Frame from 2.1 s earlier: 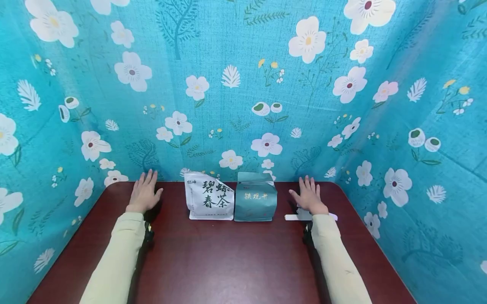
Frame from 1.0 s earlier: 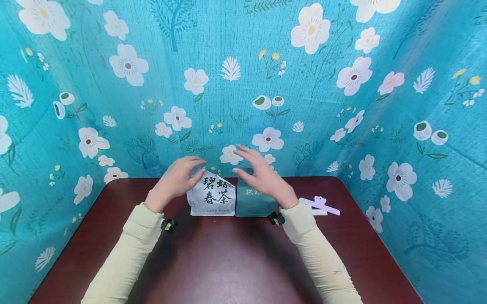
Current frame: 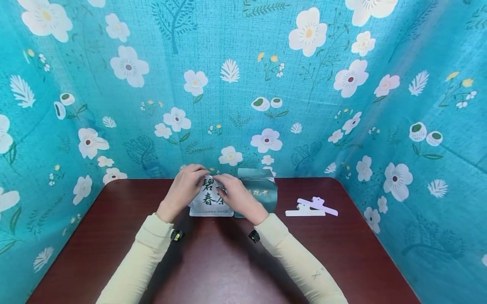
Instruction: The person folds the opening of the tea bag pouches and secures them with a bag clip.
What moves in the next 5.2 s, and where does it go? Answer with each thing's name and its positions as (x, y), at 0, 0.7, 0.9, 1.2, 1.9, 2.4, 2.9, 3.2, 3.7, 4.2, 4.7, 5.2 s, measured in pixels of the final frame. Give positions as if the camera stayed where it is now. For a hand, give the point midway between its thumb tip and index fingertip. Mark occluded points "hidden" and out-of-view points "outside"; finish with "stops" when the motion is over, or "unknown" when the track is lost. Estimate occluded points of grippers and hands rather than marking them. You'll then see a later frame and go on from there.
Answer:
white tea pouch with green characters: (211, 195) (212, 196) (212, 197) (210, 202) (210, 208) (216, 216) (216, 218) stops
left hand: (212, 175) (214, 177) (213, 178) (211, 179) (212, 186) (217, 196) (221, 198) (221, 198) (222, 198) (227, 200) (229, 200) (235, 200)
right hand: (218, 183) (220, 180) (220, 180) (218, 181) (220, 187) (225, 197) (226, 199) (226, 200) (230, 204) (233, 204) stops

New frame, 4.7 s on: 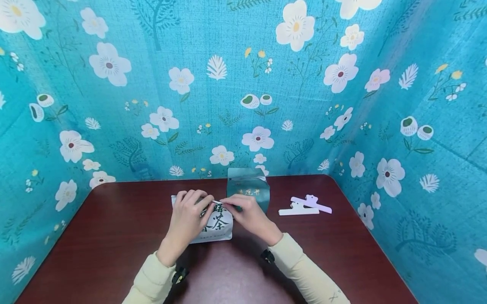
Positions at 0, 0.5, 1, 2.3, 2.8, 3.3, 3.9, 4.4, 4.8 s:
left hand: (219, 202) (224, 201) (225, 200) (226, 200) (226, 201) (222, 202) (209, 201) (205, 201) (204, 201)

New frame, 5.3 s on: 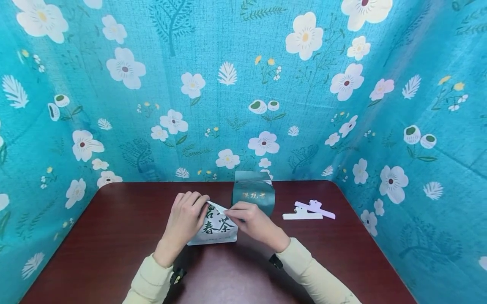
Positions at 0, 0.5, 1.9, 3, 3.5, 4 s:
right hand: (231, 217) (228, 219) (221, 213) stops

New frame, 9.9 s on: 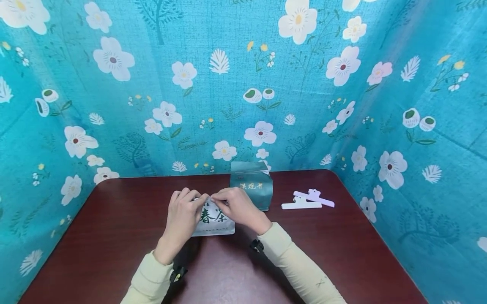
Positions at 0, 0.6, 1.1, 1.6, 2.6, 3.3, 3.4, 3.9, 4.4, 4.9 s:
right hand: (214, 201) (219, 199) (220, 200) (224, 203) (228, 202) (215, 199) (215, 200) (214, 198) (220, 201) (227, 201)

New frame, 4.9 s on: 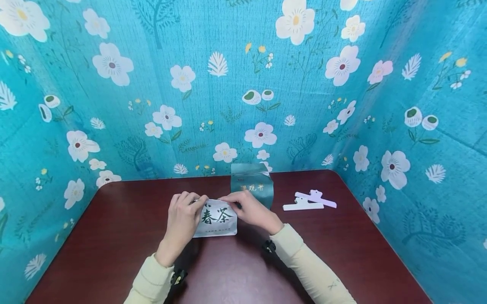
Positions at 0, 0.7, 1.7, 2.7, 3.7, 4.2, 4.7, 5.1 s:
right hand: (226, 203) (228, 206) (229, 205) (228, 205) (228, 204) (230, 205) (236, 212) (280, 218)

